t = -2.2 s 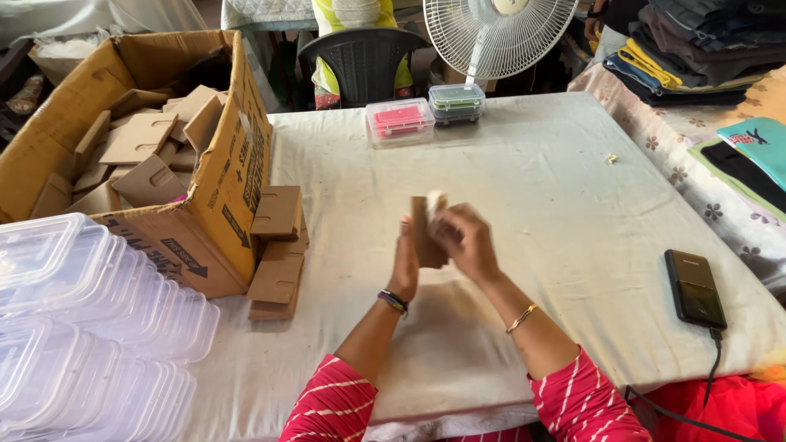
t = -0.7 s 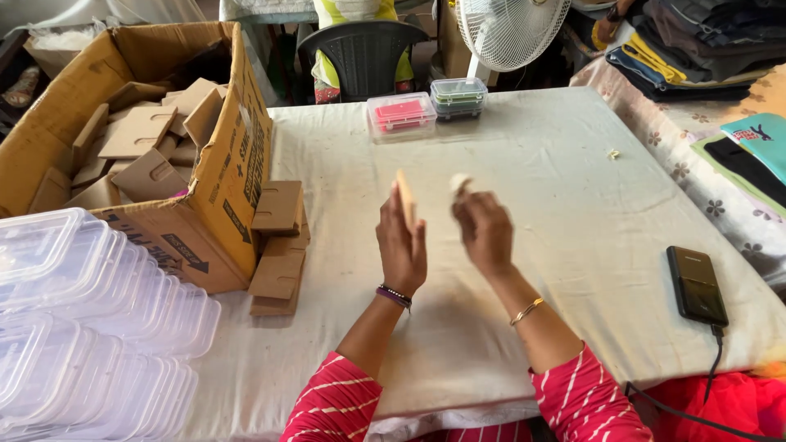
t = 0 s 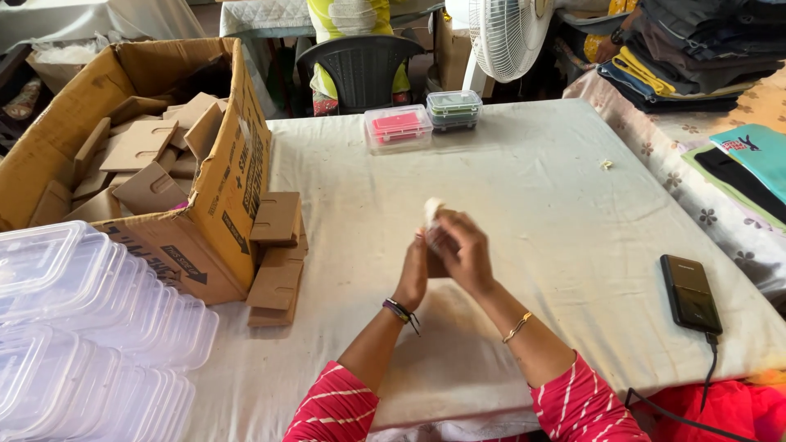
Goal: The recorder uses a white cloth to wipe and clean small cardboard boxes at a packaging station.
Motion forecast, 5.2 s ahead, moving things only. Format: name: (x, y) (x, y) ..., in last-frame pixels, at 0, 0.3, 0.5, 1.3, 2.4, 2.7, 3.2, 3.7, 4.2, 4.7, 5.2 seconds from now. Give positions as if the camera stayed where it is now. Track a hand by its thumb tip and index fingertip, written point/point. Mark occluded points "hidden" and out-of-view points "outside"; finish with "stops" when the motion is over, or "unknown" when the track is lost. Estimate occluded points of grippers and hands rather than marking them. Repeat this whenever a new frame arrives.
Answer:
small brown cardboard box: (436, 254) (423, 238) (436, 245) (414, 227) (416, 230) (420, 230) (435, 253) (440, 249) (439, 249) (443, 257) (430, 244)
white wiping cloth: (434, 210) (432, 213) (441, 207) (414, 226) (416, 224) (407, 232) (432, 210) (442, 206) (440, 206) (439, 207) (427, 220)
left hand: (417, 231)/(439, 222) (397, 228)/(425, 220) (412, 232)/(428, 222) (387, 223)/(419, 221) (382, 226)/(415, 218) (393, 227)/(425, 221) (412, 232)/(433, 220) (411, 230)/(431, 220) (411, 228)/(439, 223) (416, 232)/(445, 230) (397, 228)/(427, 219)
right hand: (430, 237)/(431, 219) (435, 237)/(430, 218) (440, 230)/(439, 213) (424, 248)/(419, 231) (421, 247)/(416, 231) (416, 255)/(410, 235) (431, 233)/(429, 215) (436, 227)/(437, 212) (436, 233)/(434, 218) (435, 233)/(433, 214) (426, 244)/(424, 228)

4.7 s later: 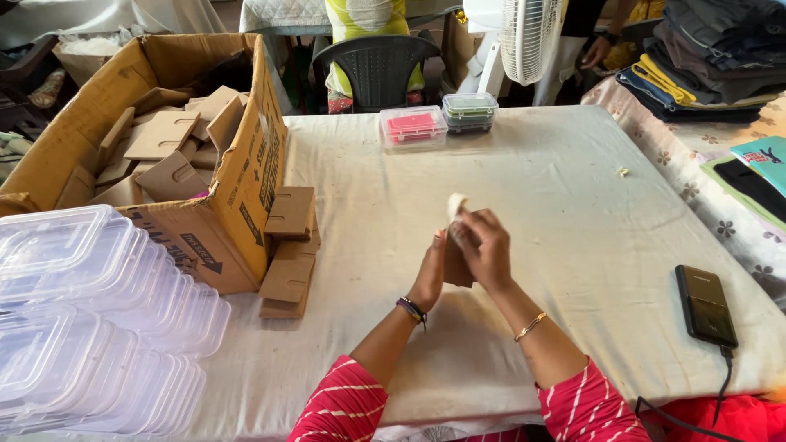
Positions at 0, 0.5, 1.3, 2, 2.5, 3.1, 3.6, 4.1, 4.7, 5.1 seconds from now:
small brown cardboard box: (457, 257) (444, 243) (432, 222) (432, 221) (426, 220) (428, 224) (422, 227) (431, 229) (448, 254) (432, 226)
white wiping cloth: (456, 206) (442, 219) (425, 233) (421, 234) (417, 235) (420, 241) (415, 240) (422, 237) (448, 216) (425, 234)
left hand: (431, 230)/(459, 230) (412, 226)/(442, 218) (407, 221)/(444, 218) (398, 218)/(437, 218) (391, 217)/(428, 214) (392, 216)/(438, 221) (396, 220)/(433, 229) (402, 225)/(442, 231) (422, 228)/(447, 223) (399, 223)/(434, 222)
right hand: (450, 233)/(448, 213) (441, 243)/(439, 227) (432, 253)/(430, 241) (429, 255)/(426, 240) (427, 256)/(424, 241) (422, 264)/(419, 246) (420, 266)/(415, 246) (427, 260)/(423, 242) (442, 238)/(442, 223) (429, 256)/(426, 241)

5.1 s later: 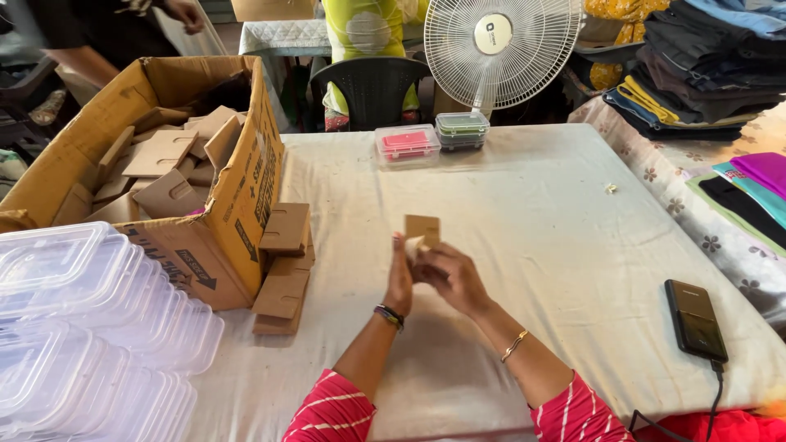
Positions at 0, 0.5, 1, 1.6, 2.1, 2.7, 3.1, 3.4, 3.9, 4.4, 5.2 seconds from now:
small brown cardboard box: (422, 239) (418, 239) (414, 241) (423, 238) (449, 261) (453, 267) (449, 265) (429, 252) (417, 247) (444, 259) (421, 249)
white wiping cloth: (415, 247) (412, 250) (406, 259) (415, 249) (522, 177) (517, 164) (519, 163) (472, 197) (430, 255) (462, 217) (434, 236)
left hand: (390, 236)/(424, 235) (389, 234)/(425, 238) (384, 231)/(423, 235) (392, 233)/(421, 232) (440, 243)/(456, 249) (444, 247)/(460, 258) (438, 246)/(456, 256) (414, 238)/(441, 246) (398, 233)/(426, 238) (429, 239)/(450, 246) (404, 231)/(431, 237)
right hand: (420, 269)/(416, 254) (420, 269)/(416, 252) (417, 279)/(412, 263) (424, 268)/(418, 250) (521, 192)/(546, 142) (516, 176)/(545, 125) (518, 177)/(549, 126) (473, 203)/(468, 187) (427, 266)/(427, 251) (458, 227)/(478, 195) (435, 243)/(434, 227)

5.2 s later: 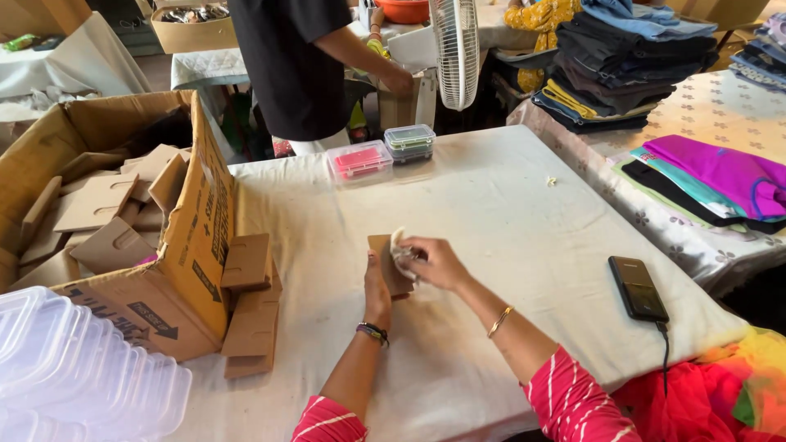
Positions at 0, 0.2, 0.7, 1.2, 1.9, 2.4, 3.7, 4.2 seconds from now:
small brown cardboard box: (389, 266) (382, 259) (374, 256) (383, 256) (394, 268) (380, 254) stops
white wiping cloth: (400, 252) (392, 265) (395, 257) (384, 263) (398, 251) (386, 259) stops
left hand: (370, 250)/(397, 253) (362, 253)/(391, 253) (351, 251)/(376, 243) (357, 252)/(391, 252) (370, 253)/(399, 253) (356, 249)/(387, 251) (361, 248)/(396, 254) (362, 247)/(398, 252)
right hand: (402, 258)/(399, 242) (393, 278)/(389, 276) (393, 270)/(393, 266) (388, 283)/(384, 274) (395, 265)/(396, 259) (389, 282)/(385, 271) stops

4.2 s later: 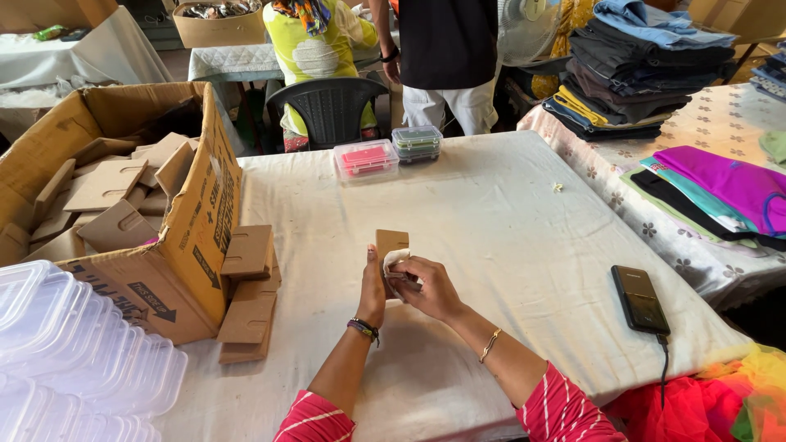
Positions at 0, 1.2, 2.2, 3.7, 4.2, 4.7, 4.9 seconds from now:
small brown cardboard box: (392, 257) (407, 274) (392, 267) (399, 266) (401, 265) (398, 264) (386, 255)
white wiping cloth: (395, 259) (412, 244) (396, 243) (405, 237) (409, 233) (406, 236) (390, 248)
left hand: (368, 247)/(404, 255) (384, 250)/(413, 255) (362, 250)/(397, 248) (368, 254)/(388, 243) (370, 251)/(394, 245) (370, 249)/(398, 246) (363, 249)/(394, 246)
right hand: (394, 284)/(392, 271) (406, 261)/(407, 254) (398, 264)/(394, 251) (401, 253)/(401, 241) (404, 249)/(405, 239) (404, 253)/(402, 243) (391, 270)/(386, 260)

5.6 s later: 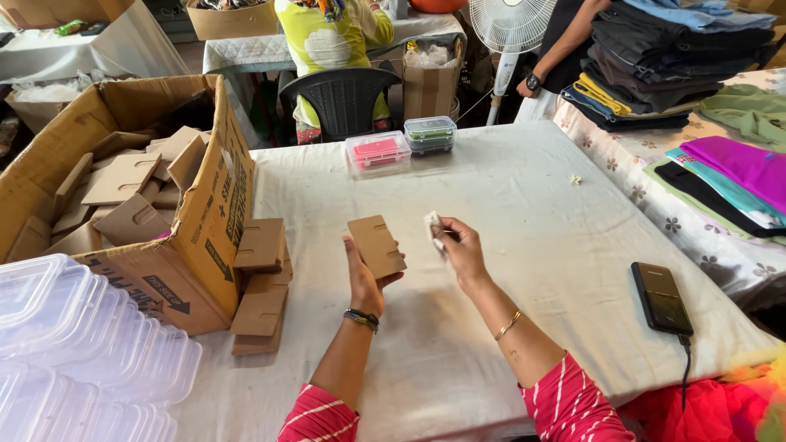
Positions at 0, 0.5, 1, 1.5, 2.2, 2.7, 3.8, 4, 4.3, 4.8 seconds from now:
small brown cardboard box: (377, 247) (411, 260) (407, 260) (408, 259) (380, 241) (379, 242) (388, 245) (392, 248) (383, 246) (405, 257)
white wiping cloth: (435, 230) (419, 230) (416, 230) (419, 228) (380, 258) (383, 259) (393, 251) (399, 243) (395, 250) (414, 234)
left hand: (343, 238)/(386, 233) (382, 245)/(410, 241) (378, 246)/(407, 243) (378, 245)/(404, 241) (355, 243)/(391, 236) (353, 242)/(389, 236) (357, 240)/(395, 237) (365, 241)/(396, 238) (353, 239)/(388, 234) (374, 241)/(402, 239)
right hand: (433, 229)/(428, 224) (416, 246)/(415, 235) (413, 249)/(409, 238) (416, 243)/(415, 233) (389, 279)/(384, 268) (390, 279)/(383, 268) (397, 273)/(391, 261) (400, 265)/(396, 252) (398, 272)/(393, 261) (412, 249)/(411, 239)

